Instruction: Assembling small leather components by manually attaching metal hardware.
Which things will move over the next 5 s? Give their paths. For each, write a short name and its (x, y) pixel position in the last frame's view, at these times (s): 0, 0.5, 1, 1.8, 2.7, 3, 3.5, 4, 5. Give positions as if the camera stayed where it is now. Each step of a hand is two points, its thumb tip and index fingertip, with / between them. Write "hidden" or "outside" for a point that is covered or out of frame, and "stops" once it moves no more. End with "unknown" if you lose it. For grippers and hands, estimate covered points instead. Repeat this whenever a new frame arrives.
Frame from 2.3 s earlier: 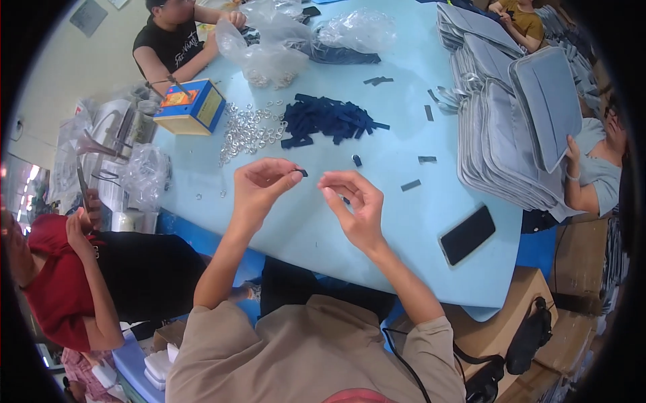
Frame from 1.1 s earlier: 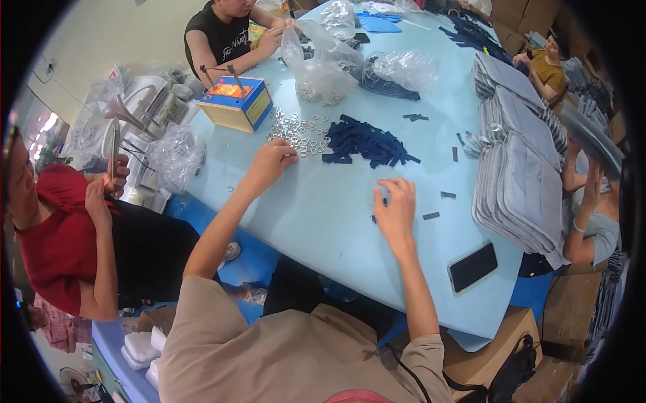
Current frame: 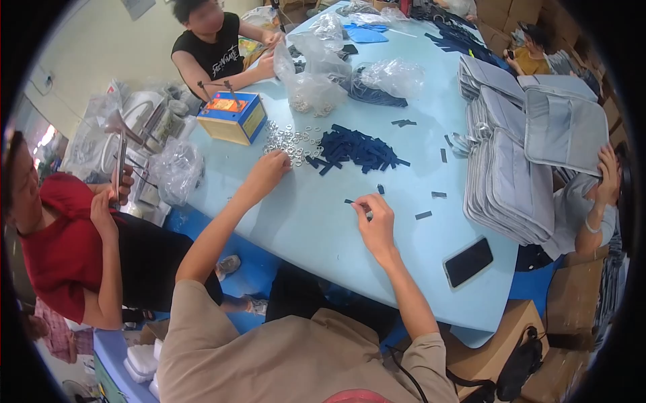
small navy strip: (351, 203) (339, 211) (337, 212) (335, 217) (336, 212) (336, 211) (335, 214) (336, 207) hidden
left hand: (288, 166)/(288, 164) (330, 211)/(332, 208) (327, 213)/(331, 208) (332, 216)/(336, 213) (332, 214)/(332, 208) (332, 214)/(332, 207) (330, 218)/(331, 210) (327, 208)/(330, 202) (212, 85)/(218, 80)
right hand: (356, 205)/(359, 205) (342, 213)/(341, 209) (342, 214)/(343, 211) (342, 215)/(343, 205) (341, 215)/(340, 206) (341, 214)/(340, 205) (341, 217)/(343, 208) (343, 214)/(346, 205) (341, 216)/(340, 214)

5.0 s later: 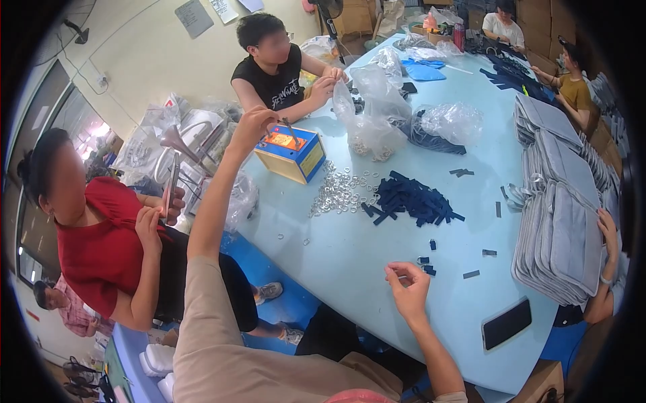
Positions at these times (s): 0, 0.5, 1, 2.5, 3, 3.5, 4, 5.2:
small navy strip: hidden hidden hidden (386, 257) (385, 263) (387, 263) (389, 263) (400, 253)
left hand: (269, 120)/(276, 115) (271, 120)/(277, 115) (272, 120)/(276, 115) (383, 259)/(382, 251) (383, 265)/(383, 257) (384, 266)/(385, 259) (384, 267)/(382, 261) (357, 199)/(356, 195)
right hand: (388, 269)/(388, 266) (387, 271)/(387, 268) (385, 272)/(385, 269) (397, 266)/(397, 260) (389, 271)/(390, 262) (392, 267)/(392, 263) (394, 265)/(398, 259) (392, 213)/(394, 207)

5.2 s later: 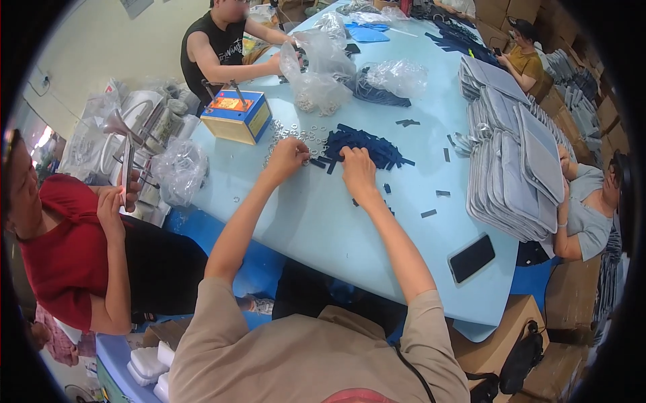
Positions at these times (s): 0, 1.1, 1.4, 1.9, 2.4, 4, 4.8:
small navy strip: hidden hidden (354, 157) (357, 166) (347, 200) (352, 209) (345, 210)
silver metal D-ring: hidden hidden hidden hidden (337, 201) (350, 212) hidden
left hand: (306, 155)/(306, 152) (299, 167)/(300, 162) (316, 171)/(316, 166) (301, 168)/(306, 164) (331, 199)/(336, 199) (348, 210)/(349, 204) (341, 211)/(339, 206)
right hand: (343, 165)/(344, 159) (351, 161)/(344, 153) (363, 165)/(356, 155) (361, 161)/(362, 160) (358, 203)/(353, 198) (355, 210)/(355, 204) (347, 216)/(346, 208)

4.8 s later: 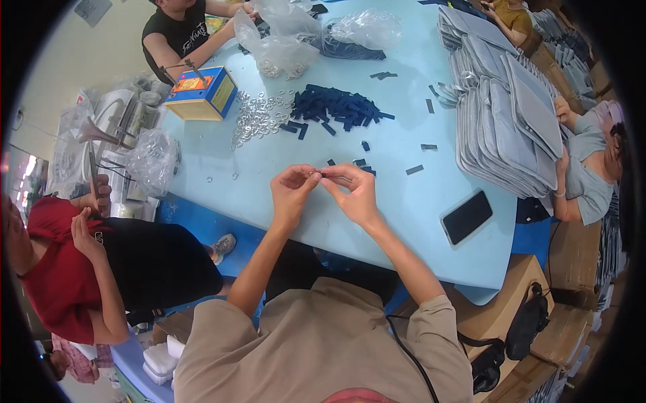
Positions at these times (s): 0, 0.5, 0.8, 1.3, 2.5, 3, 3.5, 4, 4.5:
left hand: (317, 175)/(314, 171) (317, 181)/(315, 177) (319, 180)/(315, 175) (310, 168)/(305, 163) (177, 69)/(180, 66) (174, 77)/(175, 71) (173, 75)/(175, 69) (230, 102)/(218, 108) (314, 180)/(300, 183)

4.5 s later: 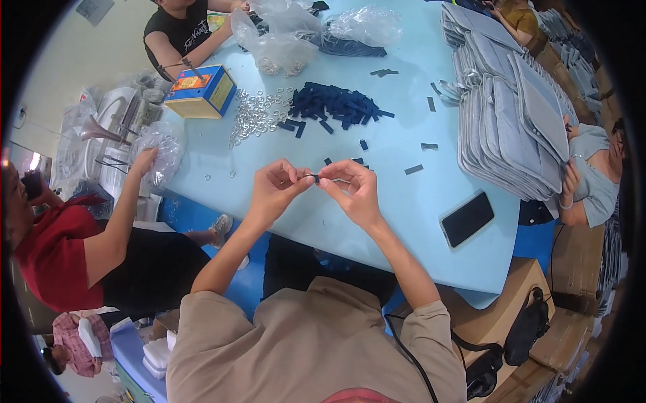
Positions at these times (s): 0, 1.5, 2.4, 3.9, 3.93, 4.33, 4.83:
silver metal D-ring: (309, 176) hidden (307, 190) hidden hidden hidden hidden
left hand: (310, 179)/(295, 182) (310, 185)/(305, 181) (304, 186)/(304, 182) (273, 129)/(274, 126) (274, 130)/(275, 126) (267, 130)/(272, 125) (312, 177)/(315, 169)
right hand: (323, 182)/(324, 174) (322, 180)/(321, 174) (318, 188)/(316, 181) (333, 134)/(340, 127) (329, 130)/(336, 121) (325, 132)/(328, 130) (326, 179)/(322, 172)

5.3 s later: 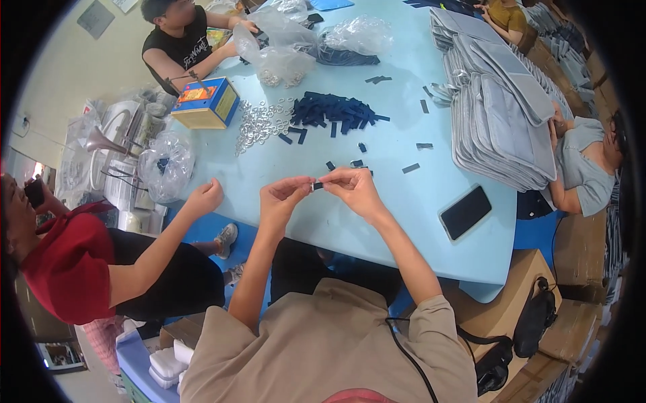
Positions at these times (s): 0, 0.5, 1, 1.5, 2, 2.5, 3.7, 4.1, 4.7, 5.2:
small navy strip: (318, 185) (316, 189) (320, 184) (318, 184) (325, 181) (328, 166) hidden hidden hidden hidden
left hand: (308, 187)/(310, 179) (313, 188)/(315, 181) (317, 185)/(318, 180) (314, 186)/(313, 180) (317, 185)/(316, 179) (320, 162)/(323, 155) (177, 79)/(180, 75) stops
right hand: (325, 186)/(320, 181) (323, 189)/(320, 183) (323, 184)/(321, 176) (321, 189)/(320, 182) (326, 187)/(326, 183) (336, 172)/(336, 167) (332, 185)/(333, 184) stops

